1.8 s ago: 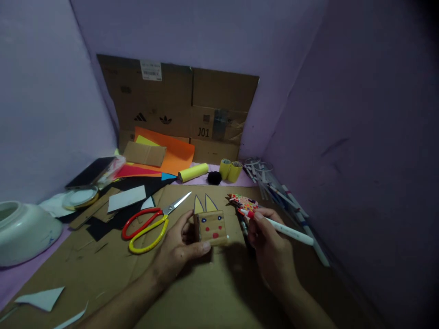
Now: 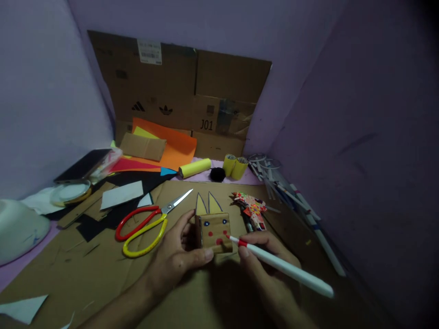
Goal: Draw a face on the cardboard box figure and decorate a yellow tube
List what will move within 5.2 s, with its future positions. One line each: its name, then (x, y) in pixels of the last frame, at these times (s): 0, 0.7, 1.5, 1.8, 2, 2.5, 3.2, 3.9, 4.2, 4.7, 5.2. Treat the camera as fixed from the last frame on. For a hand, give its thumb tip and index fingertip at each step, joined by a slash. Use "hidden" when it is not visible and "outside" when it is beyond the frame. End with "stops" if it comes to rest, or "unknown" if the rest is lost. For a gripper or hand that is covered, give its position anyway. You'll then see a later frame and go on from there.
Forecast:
cardboard box figure with yellow ears: (214, 229) (215, 229) (216, 229) (215, 230) (215, 230) (215, 230) (215, 230) (214, 229) (214, 229) (213, 228) (175, 189)
white marker with red tip: (281, 265) (271, 269) (270, 269) (269, 269) (268, 269) (269, 270) (270, 269) (271, 269) (271, 270) (287, 256) (300, 243)
left hand: (214, 250)/(199, 210) (216, 251)/(201, 210) (216, 252)/(200, 210) (216, 251)/(199, 209) (216, 252)/(199, 209) (216, 252)/(200, 209) (216, 250)/(201, 209) (216, 248)/(201, 210) (216, 249)/(201, 209) (214, 246)/(200, 208) (181, 208)/(170, 184)
right hand: (240, 245)/(240, 248) (231, 248)/(230, 252) (232, 247)/(230, 250) (232, 247)/(230, 251) (231, 248)/(229, 251) (230, 248)/(228, 252) (230, 248)/(230, 257) (231, 247)/(230, 252) (230, 247)/(229, 252) (248, 234)/(245, 236) (264, 217)/(254, 206)

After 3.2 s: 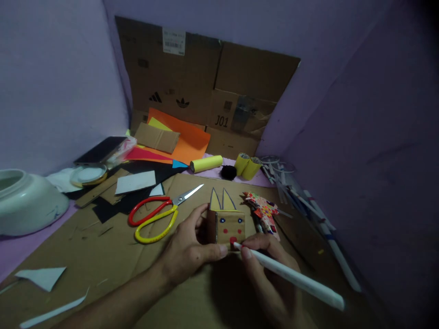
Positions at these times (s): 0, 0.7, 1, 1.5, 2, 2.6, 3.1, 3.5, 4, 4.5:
cardboard box figure with yellow ears: (227, 226) (226, 225) (226, 225) (225, 224) (190, 181) (199, 193) (211, 215) stops
white marker with red tip: (287, 272) (288, 272) (287, 273) (306, 261) (320, 250) (250, 240) (279, 259) (271, 268) (273, 274) (268, 282)
small white marker cap: hidden hidden hidden hidden (209, 229) (225, 223) (239, 234) (228, 245) (229, 253) (230, 260)
left hand: (229, 246)/(212, 204) (230, 244)/(213, 204) (230, 244)/(213, 204) (227, 242)/(212, 203) (197, 200)/(184, 176) (203, 214)/(189, 178) (199, 227)/(196, 190) (224, 259)/(227, 234) (234, 252)/(220, 247) (233, 257)/(217, 250)
right hand: (244, 246)/(243, 255) (246, 245)/(243, 249) (244, 245)/(242, 250) (263, 234)/(260, 236) (281, 218)/(270, 207) (229, 226)/(232, 221) (241, 237)/(254, 230) (232, 249)/(243, 239) (230, 257)/(244, 243) (227, 264)/(235, 251)

